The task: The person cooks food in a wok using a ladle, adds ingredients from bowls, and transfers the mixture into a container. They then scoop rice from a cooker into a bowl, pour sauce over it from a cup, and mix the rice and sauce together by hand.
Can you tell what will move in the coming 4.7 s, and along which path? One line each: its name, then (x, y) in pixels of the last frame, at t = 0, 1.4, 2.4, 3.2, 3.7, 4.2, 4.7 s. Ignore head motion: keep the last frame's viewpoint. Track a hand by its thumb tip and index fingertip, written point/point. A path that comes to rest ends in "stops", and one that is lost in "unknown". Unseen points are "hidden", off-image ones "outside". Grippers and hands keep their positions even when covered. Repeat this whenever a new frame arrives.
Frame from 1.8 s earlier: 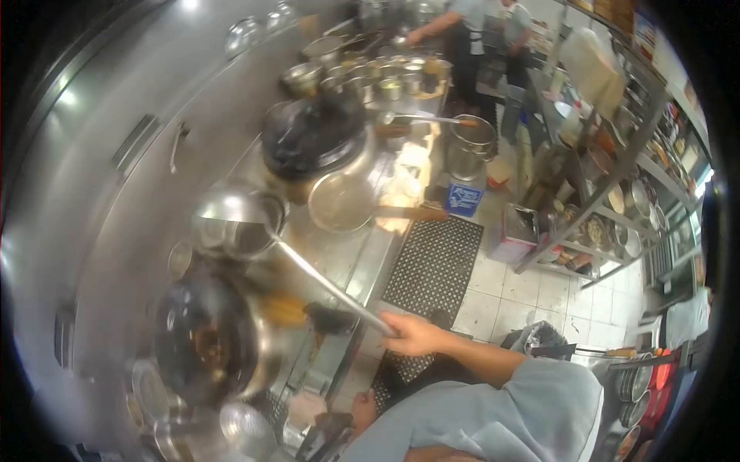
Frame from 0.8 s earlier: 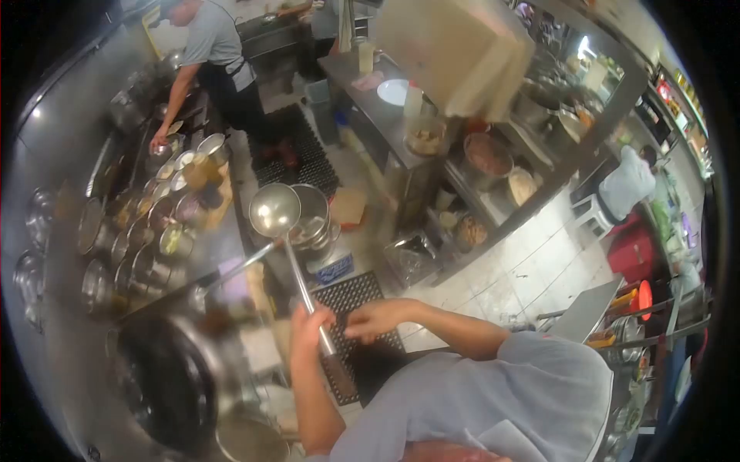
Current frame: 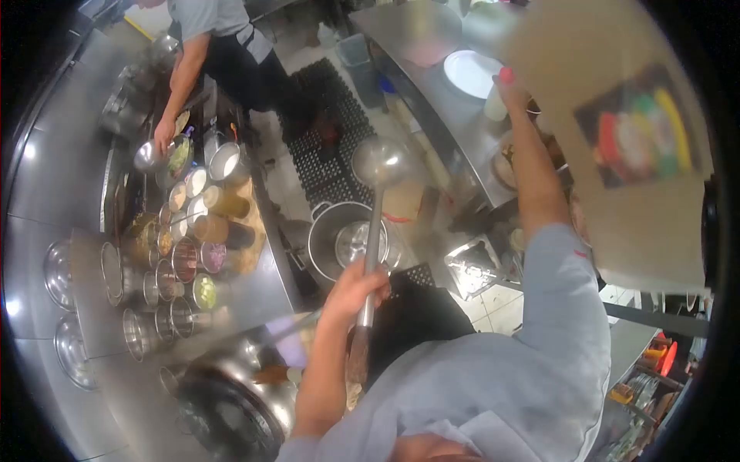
long steel ladle: (375, 225) (309, 274) (279, 316) outside outside outside outside
squeeze bottle with red cap: (499, 96) (336, 186) (510, 113) hidden hidden hidden hidden
left hand: (386, 278)/(382, 273) (334, 306)/(334, 305) (319, 365)/(320, 358) outside outside outside outside
right hand: (489, 78)/(505, 71) (349, 208)/(343, 191) (490, 103)/(484, 107) outside outside outside outside

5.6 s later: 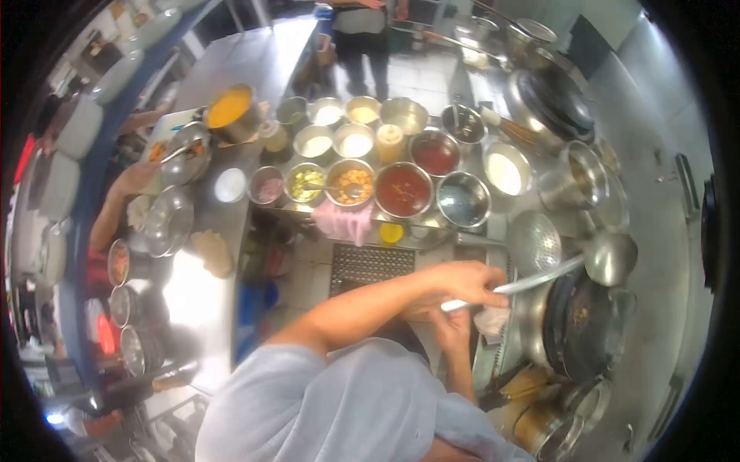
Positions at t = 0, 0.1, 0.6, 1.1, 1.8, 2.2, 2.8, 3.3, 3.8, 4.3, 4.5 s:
long steel ladle: (549, 275) (511, 239) (288, 199) (273, 210) (282, 198) (280, 204) (288, 140) (584, 225) (588, 375) (587, 346) (590, 346)
black wok with food: (584, 323) (584, 323) (584, 323) (584, 323) (584, 323) (584, 323) (584, 323) (584, 323) (584, 323) (594, 318) (599, 322)
left hand: (495, 301)/(491, 283) (477, 285)/(473, 271) (276, 263)/(278, 257) (280, 261)/(280, 257) (296, 238)/(294, 239) (297, 240)/(294, 244) (287, 188)/(286, 192) (494, 257)/(501, 259) (404, 331)/(406, 326) (559, 338)/(558, 333) (564, 341)/(560, 335)
right hand: (436, 312)/(443, 292) (407, 305)/(406, 288) (403, 135)/(404, 117) (359, 103)/(359, 103) (324, 116)/(325, 122) (326, 114)/(325, 121) (374, 102)/(384, 105) (528, 296)/(528, 285) (546, 406)/(556, 400) (565, 376)/(568, 361) (573, 373)/(575, 359)

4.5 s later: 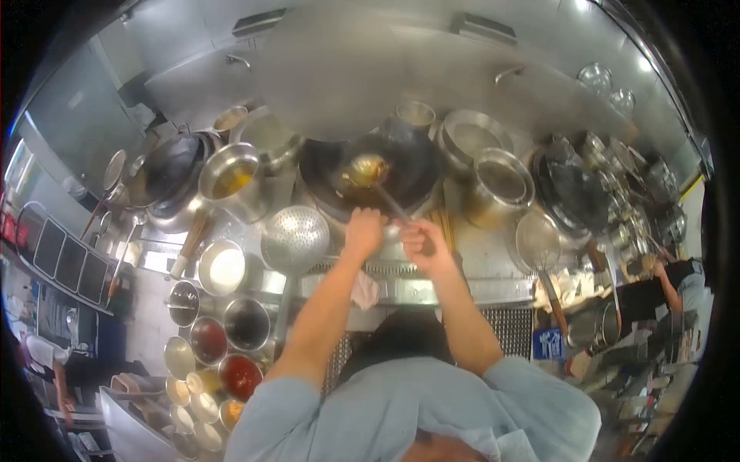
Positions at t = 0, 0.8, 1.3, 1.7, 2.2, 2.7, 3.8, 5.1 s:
long steel ladle: (387, 198) hidden hidden (397, 186) (409, 187) (396, 184) (399, 195) (410, 194)
left hand: (384, 221)/(379, 223) (399, 226)/(396, 212) (372, 301)/(374, 290) (346, 353)/(346, 345) (379, 220)/(374, 219) stops
right hand: (416, 218)/(401, 215) (384, 115)/(380, 100) (345, 122)/(351, 119) (410, 243)/(417, 219) (439, 235)/(434, 208) (410, 235)/(406, 221) (411, 232)/(406, 219) (415, 262)/(422, 234)

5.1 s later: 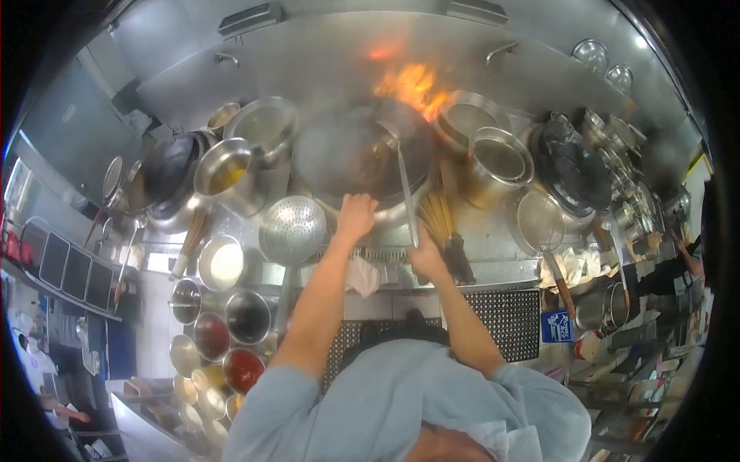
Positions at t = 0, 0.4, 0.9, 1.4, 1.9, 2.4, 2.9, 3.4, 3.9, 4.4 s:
long steel ladle: (404, 176) (400, 179) (399, 174) (387, 176) (406, 147) (402, 165) (406, 173) (442, 145) (378, 121) (268, 131)
left hand: (375, 201)/(369, 204) (374, 204)/(369, 205) (374, 201)/(370, 202) (415, 316)/(412, 303) (432, 311)/(428, 308) (430, 308)/(429, 308) (437, 288)/(431, 293) (418, 164)/(398, 169) (181, 232)/(253, 258) (238, 196)/(247, 193)
right hand: (412, 246)/(419, 217) (409, 250)/(414, 223) (408, 231)/(411, 209) (416, 219)/(409, 205) (431, 195)/(423, 180) (435, 205)/(425, 189) (443, 207)/(428, 201) (499, 207)/(477, 189) (407, 172)/(400, 154) (286, 129)/(282, 135)

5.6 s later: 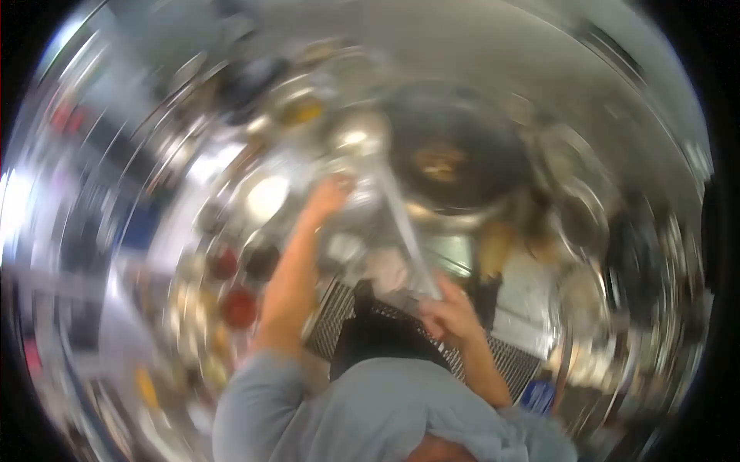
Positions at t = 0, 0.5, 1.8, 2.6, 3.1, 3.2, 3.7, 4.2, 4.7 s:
long steel ladle: (393, 202) (344, 294) (499, 210) (476, 207) (469, 168) (459, 174) (454, 174) (451, 182) (454, 187)
black wok with food: (451, 148) (451, 148) (451, 148) (451, 148) (448, 139) (446, 143) (443, 147) (435, 146) (424, 147)
beige cloth: hidden (245, 460) (344, 338) (417, 197) (414, 196) (413, 195) (416, 195) (408, 195) (316, 321)
left hand: (356, 190)/(352, 183) (340, 382)/(335, 379) (328, 336)/(350, 326) (417, 182)/(424, 187) (416, 187)/(414, 182) (413, 184)/(411, 179) (415, 184)/(411, 178) (407, 185)/(415, 187) (313, 309)/(325, 310)
right hand: (422, 304)/(422, 266) (413, 335)/(421, 343) (489, 297)/(485, 276) (497, 295)/(505, 258) (468, 211)/(468, 206) (467, 223)/(468, 218) (448, 234)/(453, 213) (450, 222)/(450, 221) (458, 233)/(458, 226)

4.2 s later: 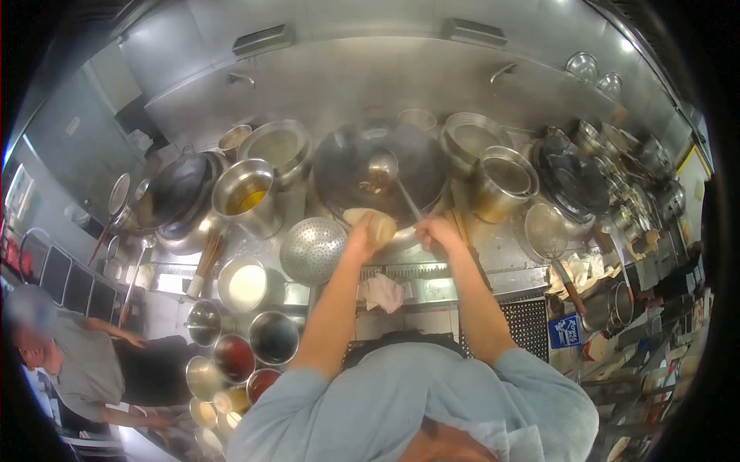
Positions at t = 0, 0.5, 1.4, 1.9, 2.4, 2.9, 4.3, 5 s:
long steel ladle: (405, 194) (411, 194) (434, 206) (583, 263) (627, 305) (660, 304) (672, 263) (591, 209)
beige cloth: (372, 224) (353, 360) (429, 216) (560, 284) (620, 311) (660, 307) (679, 262) (570, 262)
left hand: (369, 215)/(375, 216) (345, 351)/(353, 349) (422, 218)/(430, 221) (563, 284)/(560, 281) (622, 306)/(616, 314) (659, 307)/(654, 311) (674, 274)/(674, 268) (576, 256)/(572, 245)
right hand: (419, 223)/(418, 223) (430, 224)/(427, 220) (443, 293)/(431, 278) (534, 338)/(530, 335) (627, 341)/(628, 341) (664, 353)/(663, 366) (674, 304)/(665, 303) (601, 220)/(594, 226)

